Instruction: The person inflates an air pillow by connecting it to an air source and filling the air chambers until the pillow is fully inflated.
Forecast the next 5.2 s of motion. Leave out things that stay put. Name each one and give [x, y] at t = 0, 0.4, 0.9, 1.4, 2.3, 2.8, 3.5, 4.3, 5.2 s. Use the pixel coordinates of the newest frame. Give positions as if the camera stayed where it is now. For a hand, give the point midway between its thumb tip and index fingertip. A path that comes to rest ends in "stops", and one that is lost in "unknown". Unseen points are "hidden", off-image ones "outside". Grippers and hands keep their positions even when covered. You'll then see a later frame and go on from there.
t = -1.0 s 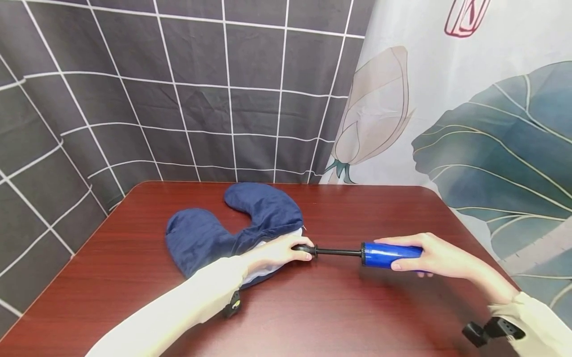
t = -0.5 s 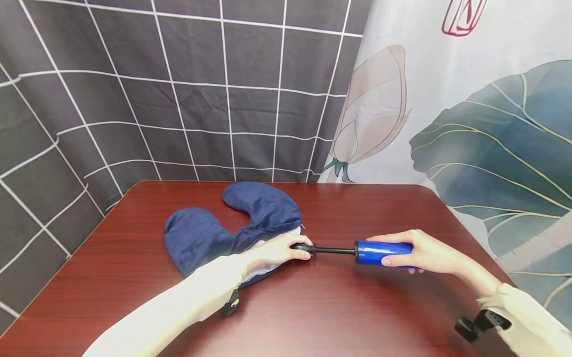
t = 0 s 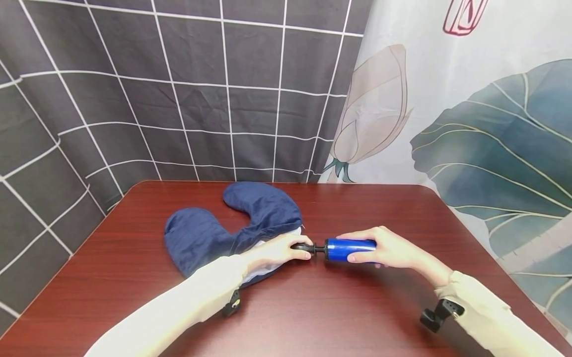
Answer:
blue hand air pump: [347, 250] [338, 251] [360, 253] [380, 256] [349, 250] [339, 251] [370, 253] [360, 252] [343, 252]
right hand: [347, 251] [340, 252] [369, 254] [394, 256] [352, 251] [341, 252] [381, 253] [366, 252] [348, 255]

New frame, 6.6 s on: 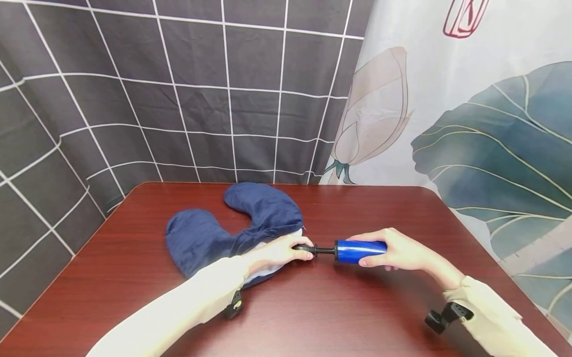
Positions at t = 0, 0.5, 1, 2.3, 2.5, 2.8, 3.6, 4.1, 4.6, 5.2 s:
blue hand air pump: [354, 252] [338, 253] [364, 254] [339, 253] [342, 254] [354, 256] [378, 254] [342, 252] [341, 252] [372, 254]
right hand: [359, 254] [342, 256] [375, 257] [341, 255] [346, 257] [363, 258] [391, 256] [346, 253] [346, 255] [388, 256]

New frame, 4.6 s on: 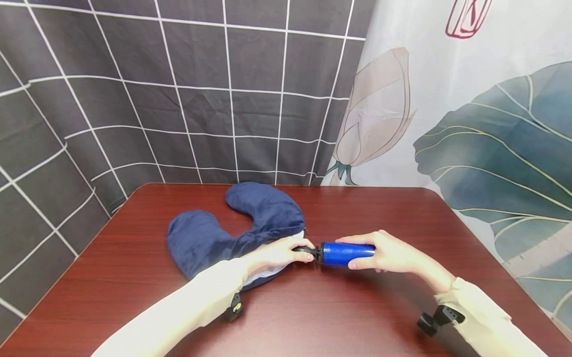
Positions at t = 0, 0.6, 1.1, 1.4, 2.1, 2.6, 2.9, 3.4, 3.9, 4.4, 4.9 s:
blue hand air pump: [343, 254] [375, 256] [382, 254] [368, 252] [340, 253] [358, 254] [378, 257] [379, 254] [346, 256] [340, 257] [370, 259]
right hand: [349, 256] [390, 257] [396, 254] [380, 253] [344, 254] [369, 258] [395, 258] [393, 254] [350, 257] [339, 260] [375, 261]

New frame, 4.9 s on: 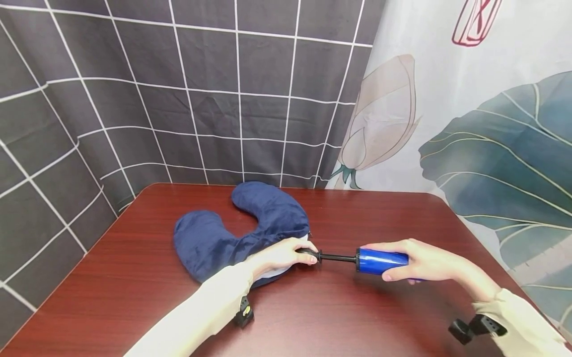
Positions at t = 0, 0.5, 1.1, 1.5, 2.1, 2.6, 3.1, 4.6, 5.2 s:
blue hand air pump: [374, 262] [383, 261] [344, 256] [349, 256] [383, 259] [362, 257] [340, 255] [350, 258] [350, 259]
right hand: [379, 264] [389, 264] [342, 258] [349, 259] [390, 262] [364, 259] [338, 258] [349, 260] [351, 261]

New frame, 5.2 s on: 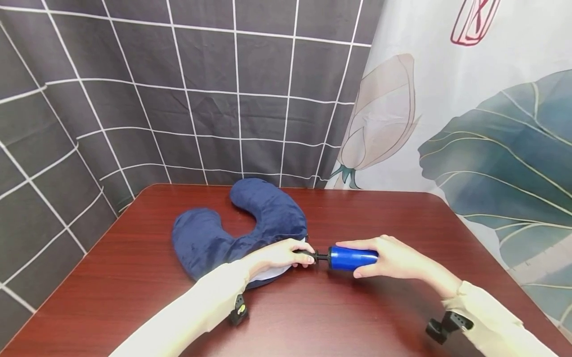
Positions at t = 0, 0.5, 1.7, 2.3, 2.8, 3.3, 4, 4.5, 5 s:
blue hand air pump: [349, 259] [380, 259] [341, 259] [380, 261] [369, 258] [339, 257] [363, 262] [382, 261] [347, 261]
right hand: [351, 261] [390, 262] [343, 262] [391, 264] [374, 259] [337, 259] [371, 264] [393, 264] [348, 261]

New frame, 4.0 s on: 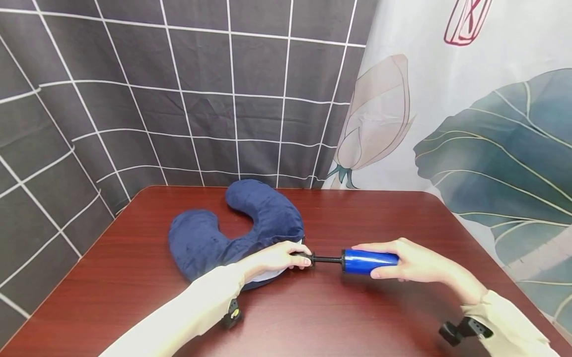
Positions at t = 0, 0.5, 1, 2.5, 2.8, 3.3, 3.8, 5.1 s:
blue hand air pump: [360, 262] [379, 261] [344, 261] [382, 263] [367, 261] [337, 257] [357, 257] [339, 254]
right hand: [368, 264] [389, 263] [345, 261] [383, 266] [366, 265] [331, 260] [356, 261] [336, 258]

